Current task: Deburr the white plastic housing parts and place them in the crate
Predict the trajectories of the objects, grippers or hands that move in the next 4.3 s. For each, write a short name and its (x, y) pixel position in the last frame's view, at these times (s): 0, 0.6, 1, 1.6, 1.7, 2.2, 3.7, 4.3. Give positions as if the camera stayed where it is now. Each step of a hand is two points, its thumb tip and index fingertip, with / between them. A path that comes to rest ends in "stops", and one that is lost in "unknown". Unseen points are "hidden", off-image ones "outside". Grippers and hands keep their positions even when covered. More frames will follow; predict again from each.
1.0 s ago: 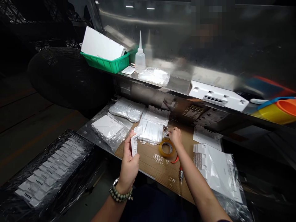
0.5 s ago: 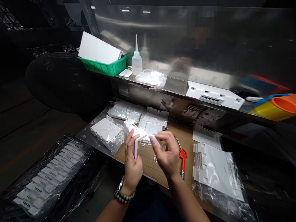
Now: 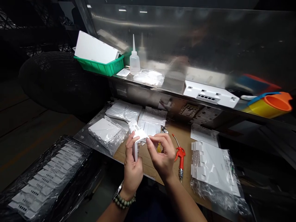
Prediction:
white plastic housing part: (138, 138) (139, 140) (138, 139) (138, 140) (137, 143) (135, 142) (139, 153) (138, 150)
small thin deburring blade: (145, 139) (144, 141) (145, 138) (143, 137) (152, 133) (155, 133) (172, 123) hidden
left hand: (139, 152)/(138, 137) (141, 154)/(137, 136) (140, 155)/(137, 136) (139, 155)/(136, 137) (139, 155)/(136, 137) (138, 155)/(133, 136) (116, 158)/(121, 138) (116, 156)/(122, 135)
right hand: (148, 141)/(147, 140) (150, 141)/(149, 140) (152, 139)/(150, 138) (151, 137)/(149, 138) (153, 136)/(150, 137) (158, 134)/(156, 135) (176, 125)/(174, 123) (170, 148)/(171, 145)

